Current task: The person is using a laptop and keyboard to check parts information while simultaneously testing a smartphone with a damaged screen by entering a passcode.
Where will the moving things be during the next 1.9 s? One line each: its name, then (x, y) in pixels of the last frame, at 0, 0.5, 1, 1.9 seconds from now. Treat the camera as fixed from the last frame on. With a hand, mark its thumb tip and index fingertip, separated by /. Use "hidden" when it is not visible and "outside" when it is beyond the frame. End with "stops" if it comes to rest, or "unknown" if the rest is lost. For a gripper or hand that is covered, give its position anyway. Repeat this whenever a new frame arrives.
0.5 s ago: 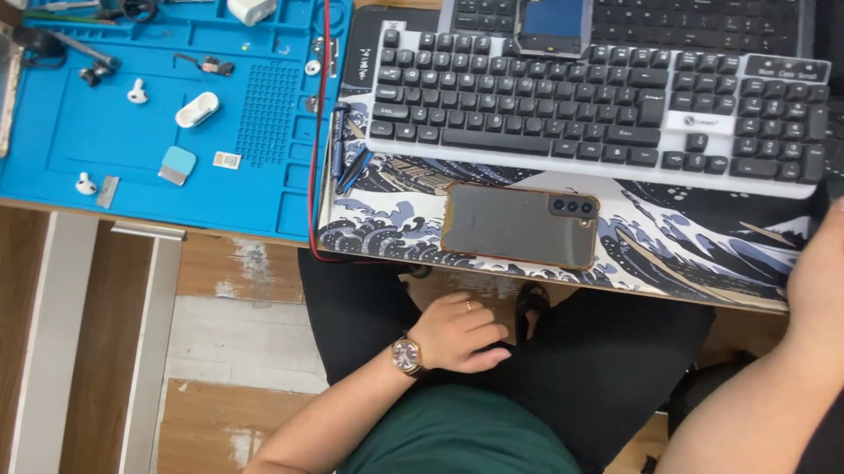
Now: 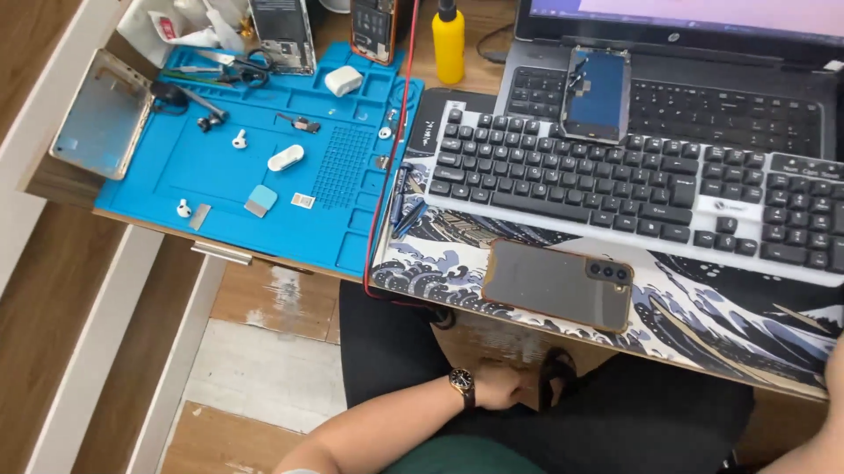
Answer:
left hand: (523, 392)/(517, 388) (593, 378)/(590, 378) (592, 392)/(586, 386) (566, 143)/(563, 120)

